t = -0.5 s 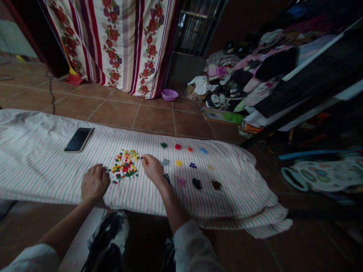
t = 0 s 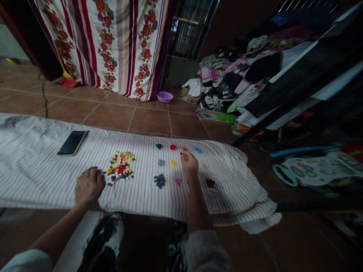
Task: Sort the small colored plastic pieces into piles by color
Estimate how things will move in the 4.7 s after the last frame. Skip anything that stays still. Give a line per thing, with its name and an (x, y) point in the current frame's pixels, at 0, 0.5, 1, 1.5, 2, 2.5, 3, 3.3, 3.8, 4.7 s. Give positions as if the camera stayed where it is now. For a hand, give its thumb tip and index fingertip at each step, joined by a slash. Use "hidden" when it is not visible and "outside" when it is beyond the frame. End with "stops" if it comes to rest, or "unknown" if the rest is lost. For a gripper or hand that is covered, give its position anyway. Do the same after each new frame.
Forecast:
small purple plastic piece: (181, 153) (191, 163) (189, 164) (190, 164) (190, 163) hidden hidden hidden hidden hidden
right hand: (182, 156)/(180, 153) (195, 165)/(191, 162) (194, 165)/(190, 163) (194, 166)/(189, 163) (194, 165)/(189, 161) (194, 164)/(190, 161) (166, 158)/(161, 155) (138, 166)/(132, 163) (126, 168)/(122, 166) (126, 166)/(123, 165)

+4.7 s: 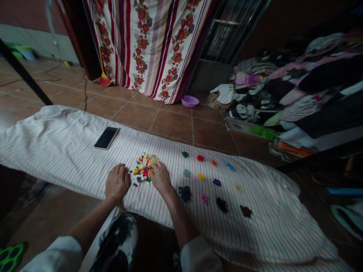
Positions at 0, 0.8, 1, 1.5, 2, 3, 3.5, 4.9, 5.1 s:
small red plastic piece: hidden (161, 163) (176, 160) (201, 161) (202, 161) hidden hidden hidden hidden
small red plastic piece: hidden hidden hidden hidden hidden hidden hidden (154, 163) (163, 160)
right hand: (151, 170)/(148, 168) (163, 165)/(160, 164) (176, 163)/(174, 161) (200, 162)/(200, 161) (202, 163)/(203, 161) (200, 163)/(197, 160) unknown

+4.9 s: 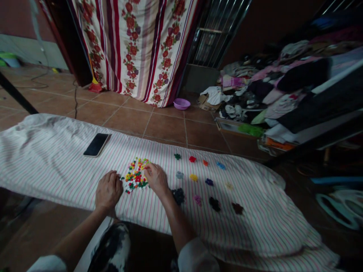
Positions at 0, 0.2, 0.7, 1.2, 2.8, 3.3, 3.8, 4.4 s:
small red plastic piece: (146, 168) (155, 164) (182, 159) (196, 161) (193, 162) hidden hidden hidden
right hand: (146, 170)/(144, 169) (155, 165)/(153, 165) (181, 160)/(182, 159) (195, 163)/(196, 161) (194, 162)/(194, 161) (167, 164)/(165, 162) (145, 174)/(139, 174) (142, 175)/(140, 174)

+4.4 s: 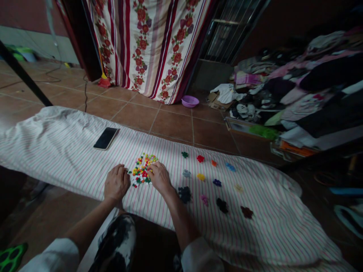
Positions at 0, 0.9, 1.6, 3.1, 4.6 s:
small red plastic piece: hidden (179, 158) (204, 161) (202, 162) hidden
right hand: (149, 171)/(147, 170) (178, 160)/(177, 158) (203, 163)/(204, 161) (204, 163)/(203, 161) (143, 179)/(141, 177)

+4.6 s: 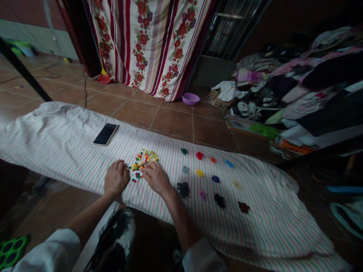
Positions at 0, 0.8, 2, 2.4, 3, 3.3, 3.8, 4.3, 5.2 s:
small white plastic piece: hidden hidden (144, 172) (153, 176) (169, 170) (180, 168) (194, 164) (173, 165) (173, 164)
right hand: (143, 174)/(141, 173) (142, 175)/(140, 172) (146, 174)/(145, 172) (154, 178)/(151, 176) (169, 171)/(167, 172) (181, 169)/(178, 168) (194, 165)/(191, 163) (173, 165)/(171, 166) (173, 165)/(169, 164)

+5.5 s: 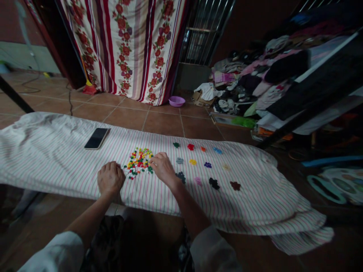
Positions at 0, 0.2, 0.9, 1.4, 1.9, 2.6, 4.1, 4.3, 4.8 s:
small white plastic piece: hidden hidden (145, 165) (155, 157) (167, 159) (167, 159) (167, 160) (166, 160) (168, 145)
right hand: (151, 163)/(149, 165) (144, 169)/(144, 170) (146, 169)/(144, 170) (156, 159)/(155, 160) (169, 159)/(167, 161) (170, 160)/(167, 160) (169, 162)/(166, 160) (169, 161)/(165, 160) (169, 147)/(166, 146)

